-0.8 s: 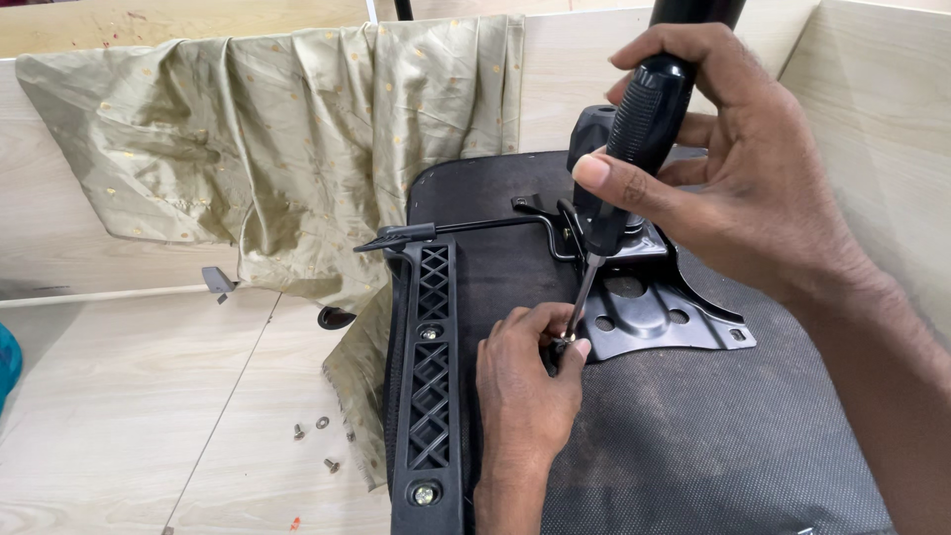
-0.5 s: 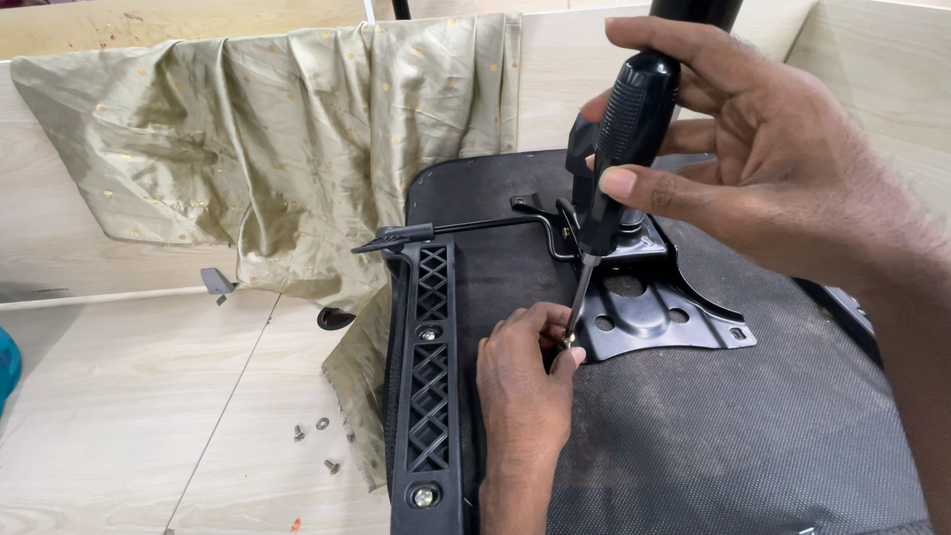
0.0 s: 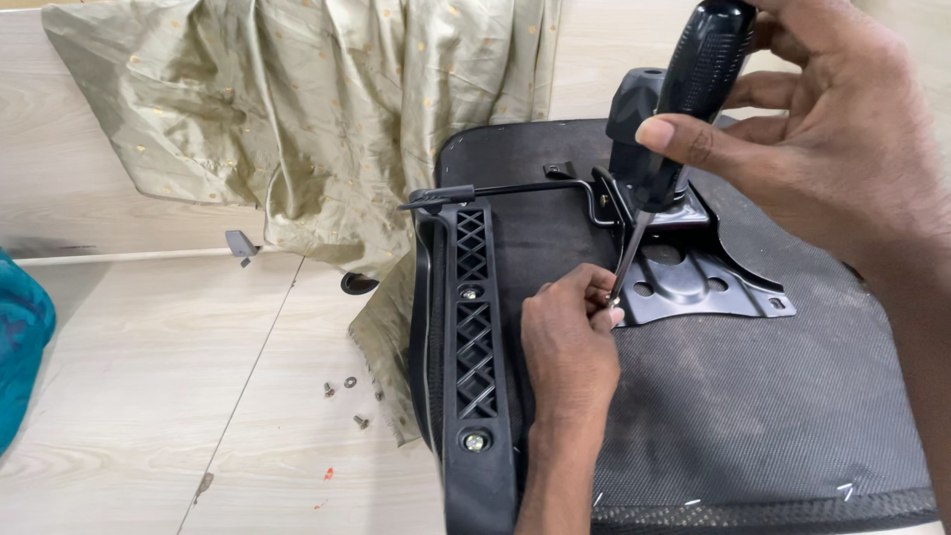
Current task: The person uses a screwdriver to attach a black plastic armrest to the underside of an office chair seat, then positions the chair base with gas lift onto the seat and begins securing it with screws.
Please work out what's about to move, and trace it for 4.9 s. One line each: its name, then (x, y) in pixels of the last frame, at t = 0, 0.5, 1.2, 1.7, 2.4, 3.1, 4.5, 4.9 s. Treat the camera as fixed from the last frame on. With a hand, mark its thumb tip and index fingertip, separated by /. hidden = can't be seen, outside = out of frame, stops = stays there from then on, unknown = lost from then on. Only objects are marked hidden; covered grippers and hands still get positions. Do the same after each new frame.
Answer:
black-handled screwdriver: (675, 146) (648, 155) (681, 159) (648, 147) (519, 226) (478, 244) (669, 129) (669, 135)
left hand: (616, 312)/(618, 288) (607, 310)/(611, 294) (632, 305)/(621, 293) (633, 303)/(605, 296) (615, 296)/(609, 305) (613, 294)/(607, 304) (634, 317)/(612, 299) (626, 313)/(609, 295)
right hand: (653, 124)/(692, 15) (617, 139)/(666, 50) (677, 130)/(688, 75) (621, 143)/(680, 50) (582, 228)/(615, 112) (517, 249)/(513, 251) (646, 199)/(651, 133) (643, 207)/(646, 143)

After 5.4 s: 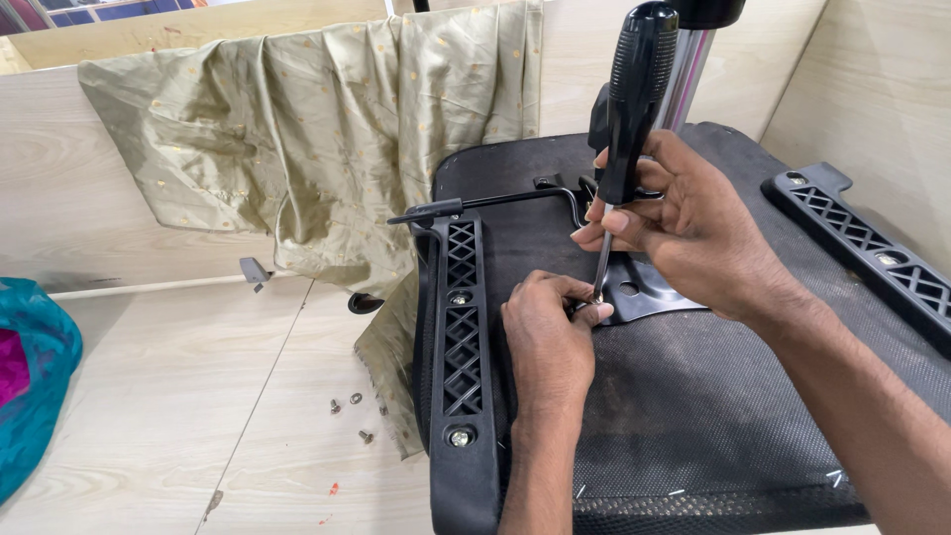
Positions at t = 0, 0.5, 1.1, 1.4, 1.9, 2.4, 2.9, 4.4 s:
black-handled screwdriver: (626, 146) (614, 153) (585, 158) (628, 152) (613, 152) (621, 154) (601, 159) (621, 149)
left hand: (609, 310)/(595, 296) (632, 295)/(595, 277) (616, 275)/(605, 280) (609, 274)/(608, 272) (601, 277)/(614, 275) (617, 279)/(605, 277) (604, 274)/(609, 274) (629, 281)/(610, 278)
right hand: (610, 213)/(603, 160) (588, 222)/(620, 156) (587, 225)/(603, 155) (599, 223)/(595, 147) (589, 226)/(599, 172) (586, 228)/(623, 194) (593, 230)/(601, 162) (574, 187)/(639, 105)

